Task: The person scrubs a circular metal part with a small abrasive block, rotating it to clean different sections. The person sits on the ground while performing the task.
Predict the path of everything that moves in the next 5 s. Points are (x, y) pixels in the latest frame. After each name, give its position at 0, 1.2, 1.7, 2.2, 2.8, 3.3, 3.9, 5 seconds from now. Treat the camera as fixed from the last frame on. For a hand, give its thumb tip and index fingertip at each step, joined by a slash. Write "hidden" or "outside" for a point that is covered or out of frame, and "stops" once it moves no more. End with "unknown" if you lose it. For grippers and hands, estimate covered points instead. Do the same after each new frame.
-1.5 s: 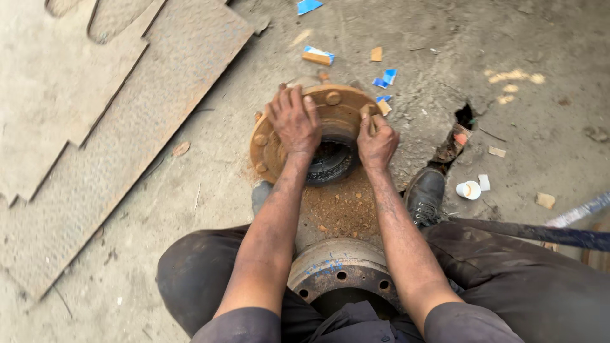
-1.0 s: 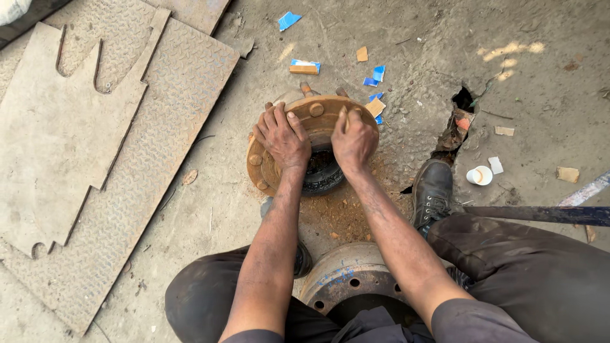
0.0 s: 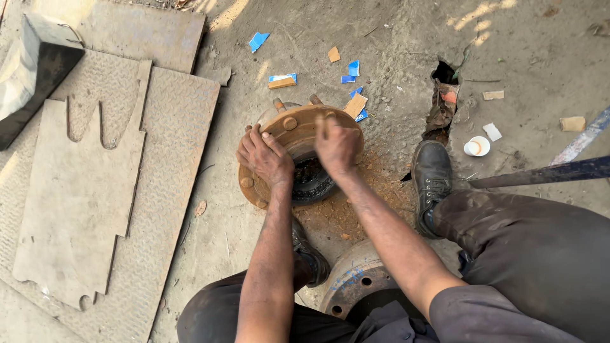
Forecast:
rusty circular wheel hub with studs: (301, 156) (302, 156) (295, 155) (301, 151) (301, 141) (305, 137) (304, 135) (294, 143)
small brown abrasive block: (323, 122) (357, 133) (303, 125) (298, 117) (297, 107) (273, 139) (272, 153) (300, 110)
left hand: (266, 134)/(257, 125) (267, 134)/(260, 126) (258, 127)/(260, 118) (252, 123)/(264, 126) (258, 114)/(254, 109) (266, 110)/(258, 104) (261, 113)/(255, 106) (260, 111)/(247, 109)
right hand: (318, 119)/(322, 134) (353, 132)/(353, 144) (306, 126)/(310, 132) (296, 122)/(302, 125) (291, 111)/(300, 107) (275, 141)/(285, 142) (268, 153)/(274, 148) (304, 109)/(308, 103)

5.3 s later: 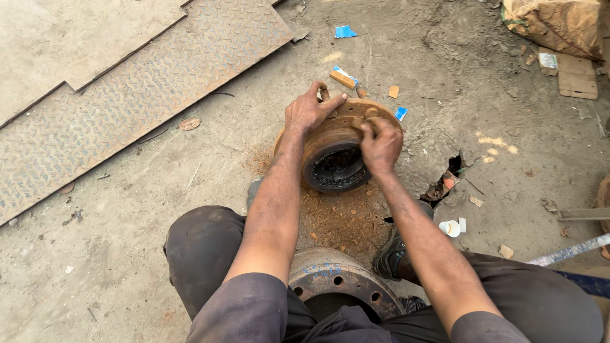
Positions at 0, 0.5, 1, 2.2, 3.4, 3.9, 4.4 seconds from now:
small brown abrasive block: (360, 124) (359, 124) (361, 124) (356, 126) (335, 124) (317, 129) (326, 128)
right hand: (362, 123)/(365, 123) (362, 126)/(367, 124) (363, 126)/(368, 123) (359, 126)/(364, 123) (339, 125)/(342, 122) (324, 130)/(327, 122) (332, 127)/(337, 122)

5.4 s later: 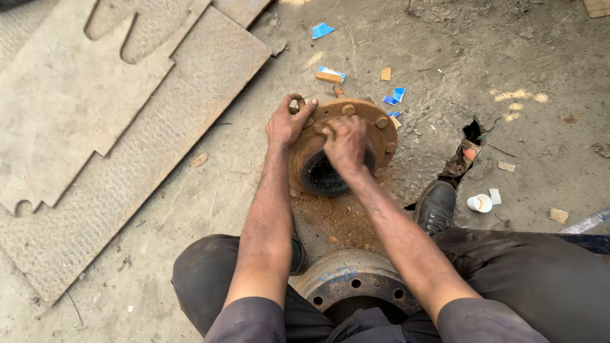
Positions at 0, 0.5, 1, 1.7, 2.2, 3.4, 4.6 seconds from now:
small brown abrasive block: (322, 130) (346, 125) (359, 128) (361, 130) (358, 131) (370, 145) (363, 135)
right hand: (328, 128)/(332, 124) (348, 126)/(352, 124) (360, 128)/(365, 127) (365, 131)/(371, 131) (364, 132)/(367, 132) (373, 144)/(377, 144) (367, 136)/(371, 135)

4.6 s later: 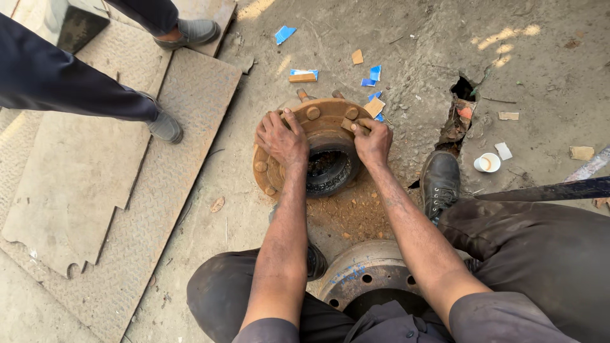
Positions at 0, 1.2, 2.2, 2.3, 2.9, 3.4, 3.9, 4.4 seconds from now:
small brown abrasive block: (350, 126) (334, 123) (328, 123) (336, 122) (350, 125) (351, 128) (341, 126) (345, 126)
right hand: (354, 126)/(358, 123) (340, 123)/(345, 120) (337, 124)/(341, 121) (342, 121)/(346, 119) (353, 123)/(357, 122) (355, 128)/(360, 125) stops

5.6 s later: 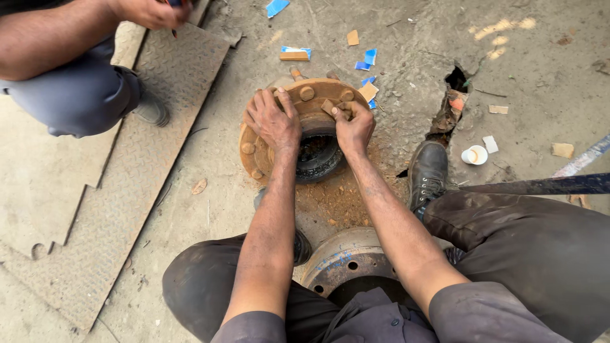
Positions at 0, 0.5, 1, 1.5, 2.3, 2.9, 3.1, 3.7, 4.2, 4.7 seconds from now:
small brown abrasive block: (331, 109) (350, 115) (334, 111) (321, 111) (351, 119) (354, 124) (345, 116) (354, 126) (357, 132) (361, 124)
right hand: (338, 111)/(344, 111) (353, 117)/(356, 115) (345, 113)/(347, 112) (331, 109)/(336, 108) (353, 117)/(356, 116) (356, 126)/(359, 125) (352, 120)/(356, 119) (355, 128)/(358, 127) (360, 136)/(361, 137) (364, 128)/(361, 125)

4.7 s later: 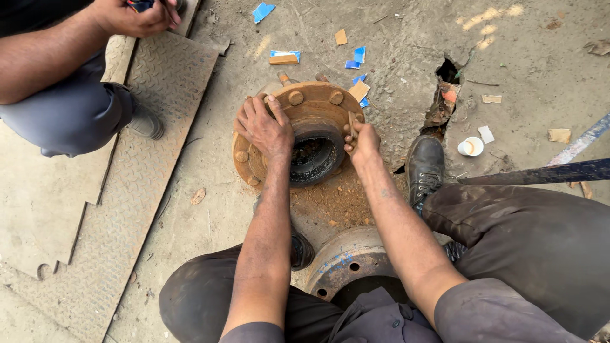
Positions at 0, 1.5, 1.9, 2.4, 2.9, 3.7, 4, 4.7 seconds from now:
small brown abrasive block: (353, 123) (359, 121) (368, 145) (364, 116) (371, 128) (364, 136) (353, 119) (357, 146)
right hand: (356, 127)/(353, 124) (365, 122)/(361, 122) (368, 136)/(366, 147) (365, 113)/(364, 109) (370, 128)/(370, 123) (367, 138)/(365, 140) (356, 124)/(353, 131) (360, 146)/(358, 152)

